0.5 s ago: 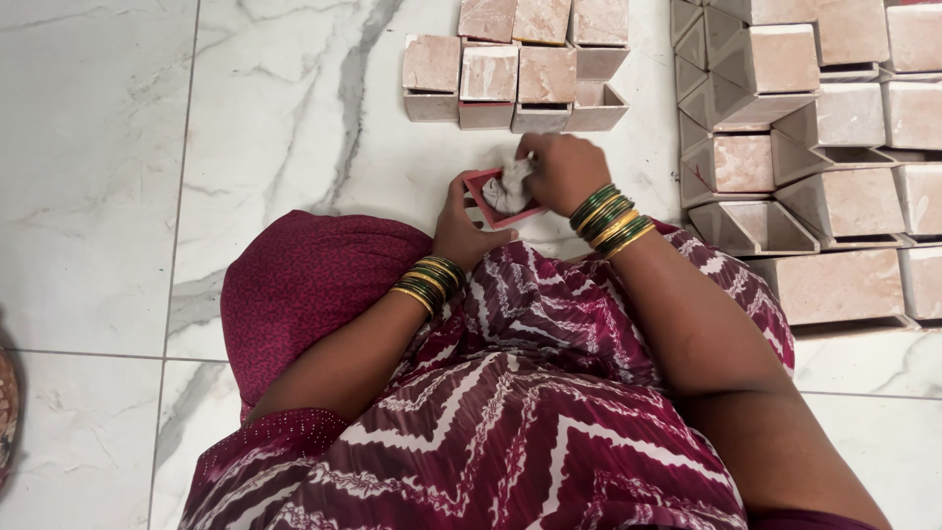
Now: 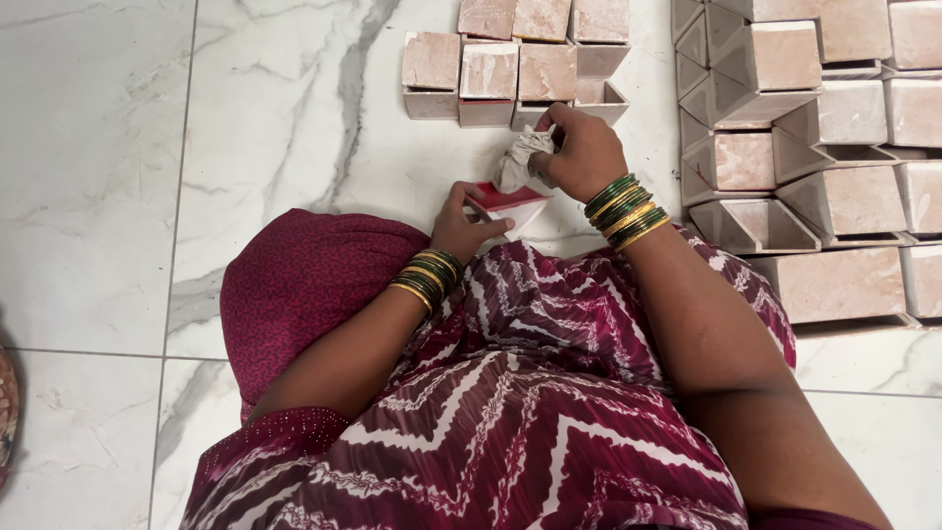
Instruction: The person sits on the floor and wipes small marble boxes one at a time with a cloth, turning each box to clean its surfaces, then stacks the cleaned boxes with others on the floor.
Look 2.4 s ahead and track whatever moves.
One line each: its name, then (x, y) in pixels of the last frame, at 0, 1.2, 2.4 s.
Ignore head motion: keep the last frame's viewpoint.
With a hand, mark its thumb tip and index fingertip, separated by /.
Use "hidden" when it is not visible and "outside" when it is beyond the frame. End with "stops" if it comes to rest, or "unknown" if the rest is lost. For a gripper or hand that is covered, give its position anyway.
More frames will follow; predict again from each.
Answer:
small marble box with red lining: (505, 206) (468, 200) (493, 173)
left hand: (510, 225)/(481, 200) (504, 228)/(481, 206) (485, 186)/(485, 166)
right hand: (534, 160)/(546, 136) (532, 159)/(543, 135) (526, 164)/(524, 126)

